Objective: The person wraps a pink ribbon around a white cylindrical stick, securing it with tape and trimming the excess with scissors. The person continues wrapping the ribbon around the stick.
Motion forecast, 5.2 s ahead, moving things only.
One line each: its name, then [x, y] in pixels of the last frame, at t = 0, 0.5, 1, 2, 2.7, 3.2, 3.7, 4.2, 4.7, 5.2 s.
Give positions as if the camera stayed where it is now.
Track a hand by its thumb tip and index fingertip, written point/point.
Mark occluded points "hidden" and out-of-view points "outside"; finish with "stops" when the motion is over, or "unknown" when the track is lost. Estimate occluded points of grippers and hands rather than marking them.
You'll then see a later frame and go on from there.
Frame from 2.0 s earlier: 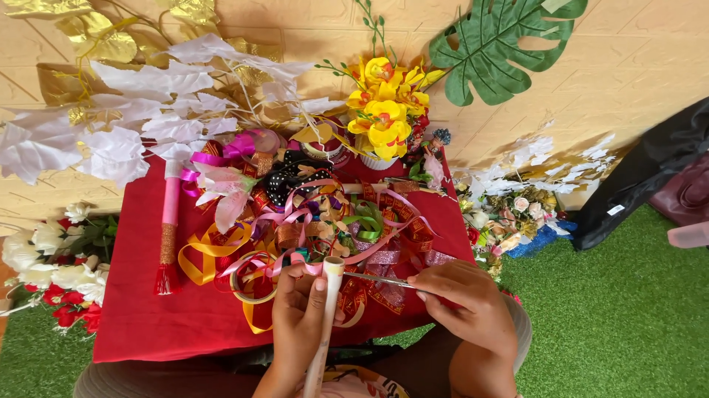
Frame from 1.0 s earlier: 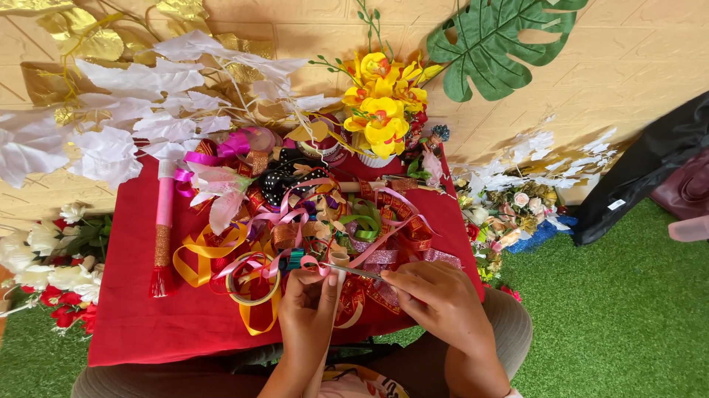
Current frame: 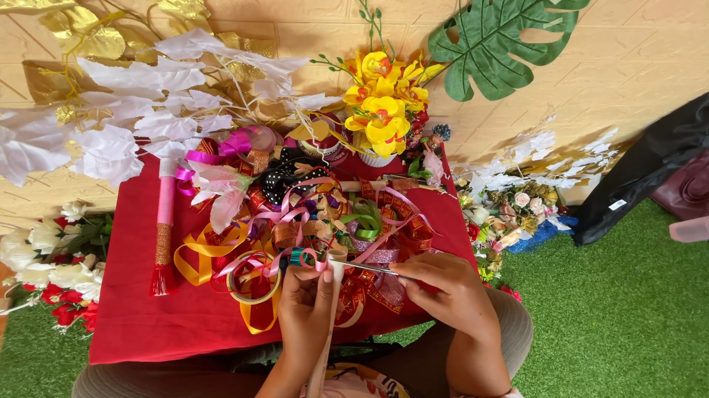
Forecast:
white cylindrical stick: [328, 327] [333, 328] [330, 328] [330, 327] [320, 324] [330, 324] [339, 313] [336, 315] [339, 302] [340, 298]
pink satin ribbon: [318, 263] [325, 263] [322, 263] [324, 258] [319, 256] [351, 265] [352, 269] [353, 264] [360, 270] [362, 264]
scissors with red and black handles: [388, 271] [394, 274] [386, 273] [382, 271] [400, 220] [411, 229] stops
left hand: [328, 277]/[320, 283] [335, 278]/[332, 281] [329, 278]/[326, 281] [332, 272]/[332, 272] [319, 270]/[323, 267] [321, 271]/[328, 263] [336, 270]/[342, 272] [358, 287]/[348, 272] [353, 287]/[352, 269] [350, 278]/[359, 263]
right hand: [405, 279]/[391, 268] [410, 279]/[400, 271] [398, 276]/[386, 268] [388, 277]/[380, 268] [406, 221]/[403, 216] [357, 282]/[354, 265] [354, 273]/[357, 266] [355, 272]/[360, 238] [365, 276]/[368, 259] [377, 263]/[376, 259]

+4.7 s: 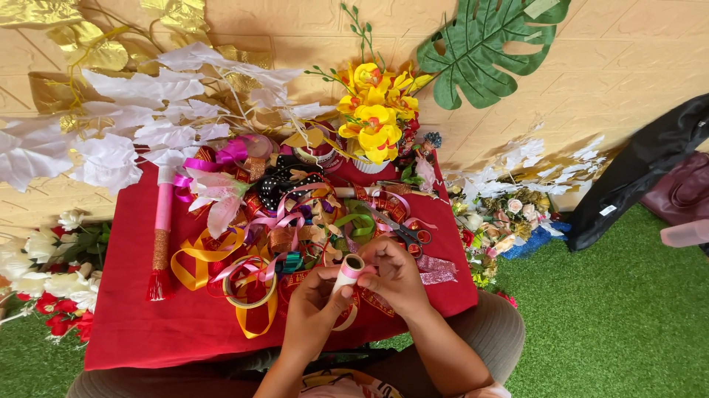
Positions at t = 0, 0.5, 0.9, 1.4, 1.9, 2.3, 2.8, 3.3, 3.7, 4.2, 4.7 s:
white cylindrical stick: [336, 304] [336, 300] [335, 303] [332, 308] [330, 318] [330, 318] [329, 316] [331, 316] [328, 315] [322, 315] [320, 312]
pink satin ribbon: [356, 272] [358, 266] [358, 265] [357, 262] [354, 267] [356, 266] [356, 263] [357, 264] [354, 262] [347, 262] [346, 259]
left hand: [349, 289]/[348, 272] [346, 280]/[355, 266] [355, 287]/[348, 263] [344, 279]/[348, 266] [338, 279]/[344, 259] [349, 285]/[344, 268] [342, 281]/[346, 265] [341, 279]/[352, 268] [330, 274]/[352, 296] [346, 284]/[337, 264] [333, 278]/[334, 265]
right hand: [360, 277]/[363, 261] [372, 264]/[371, 261] [372, 263]/[370, 260] [371, 261]/[366, 257] [368, 265]/[360, 261] [373, 264]/[366, 261] [371, 263]/[365, 262] [372, 261]/[365, 259] [366, 263]/[359, 260] [369, 259]/[364, 259] [372, 257]/[366, 256]

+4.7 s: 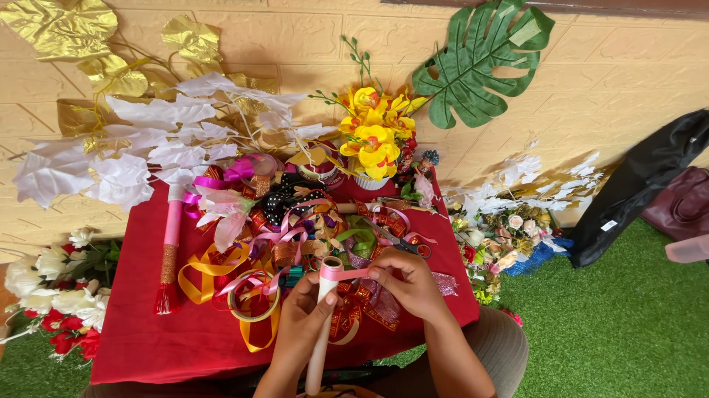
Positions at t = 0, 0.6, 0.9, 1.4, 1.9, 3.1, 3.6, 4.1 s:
left hand: [333, 293]/[334, 280] [335, 299]/[343, 278] [327, 296]/[327, 267] [341, 307]/[330, 276] [326, 297]/[324, 279] [324, 307]/[325, 298] [311, 298]/[331, 287] [307, 288]/[332, 306]
right hand: [371, 271]/[366, 271] [372, 269]/[366, 270] [371, 271]/[366, 272] [369, 271]/[366, 273] [383, 264]/[379, 265] [406, 264]/[402, 263] stops

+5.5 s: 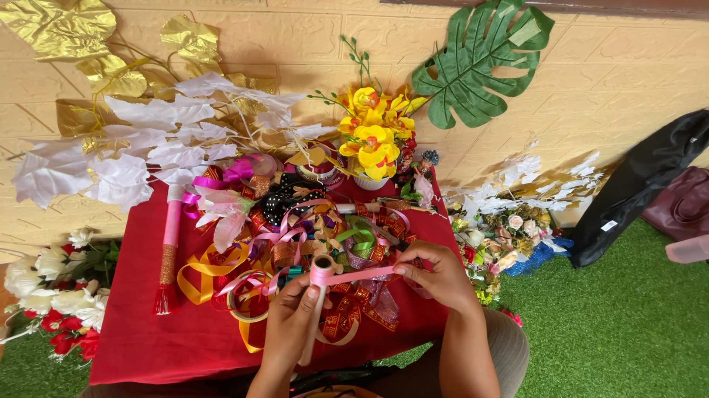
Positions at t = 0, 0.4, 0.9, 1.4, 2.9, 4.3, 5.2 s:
white cylindrical stick: [314, 312] [310, 312] [307, 309] [311, 311] [319, 325] [314, 325] [314, 325]
left hand: [315, 289]/[325, 277] [310, 284]/[319, 279] [309, 281]/[310, 275] [309, 283]/[316, 276] [325, 294]/[338, 294] [316, 288]/[337, 295] [314, 284]/[328, 303]
right hand: [397, 267]/[393, 266] [393, 273]/[393, 274] [403, 295]/[402, 294] [405, 297]/[404, 293] [405, 269]/[402, 268] [389, 276]/[387, 276] [405, 284]/[402, 280]

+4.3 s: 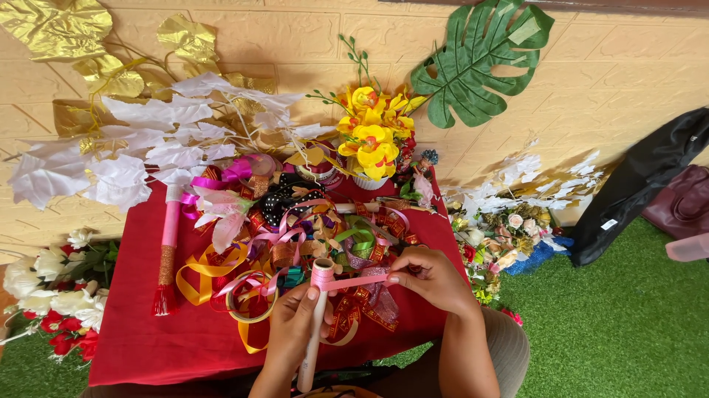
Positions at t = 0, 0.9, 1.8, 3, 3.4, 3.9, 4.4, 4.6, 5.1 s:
white cylindrical stick: [314, 325] [313, 325] [313, 325] [318, 328] [321, 329] [323, 329] [328, 318] stops
left hand: [316, 288]/[337, 295] [313, 284]/[327, 303] [326, 294]/[321, 284] [320, 295]/[336, 287] [341, 307]/[335, 287] [340, 306]/[341, 290] [338, 300]/[343, 282] [331, 292]/[335, 270] [325, 289]/[333, 275]
right hand: [389, 276]/[387, 276] [405, 284]/[402, 280] [400, 282]/[396, 281] [388, 273]/[384, 274] [386, 273]/[384, 274] [379, 273]/[375, 275] stops

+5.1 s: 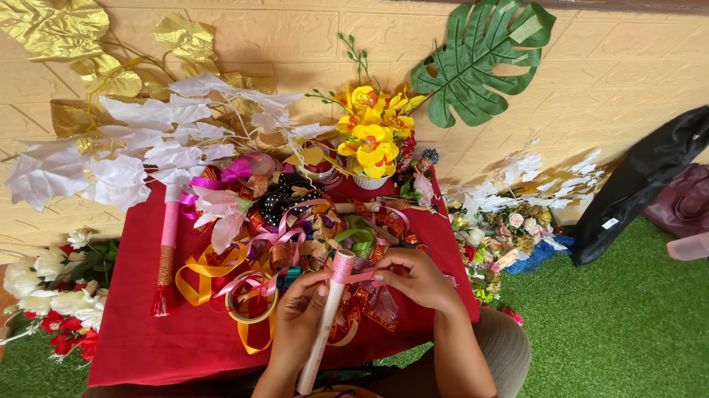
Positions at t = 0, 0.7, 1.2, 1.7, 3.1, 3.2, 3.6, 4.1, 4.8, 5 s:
left hand: [325, 288]/[333, 274] [342, 300]/[314, 276] [333, 293]/[307, 269] [326, 289]/[307, 271] [326, 289]/[322, 280] [328, 291]/[322, 282] [346, 302]/[321, 278] [342, 296]/[314, 275] stops
right hand: [374, 274]/[371, 277] [373, 274]/[371, 277] [375, 273]/[372, 276] [371, 275]/[368, 276] [379, 279]/[376, 279] [378, 279]/[374, 280] [377, 281]/[374, 281] [378, 283]/[374, 285] [363, 279]/[357, 276] [361, 279]/[355, 277]

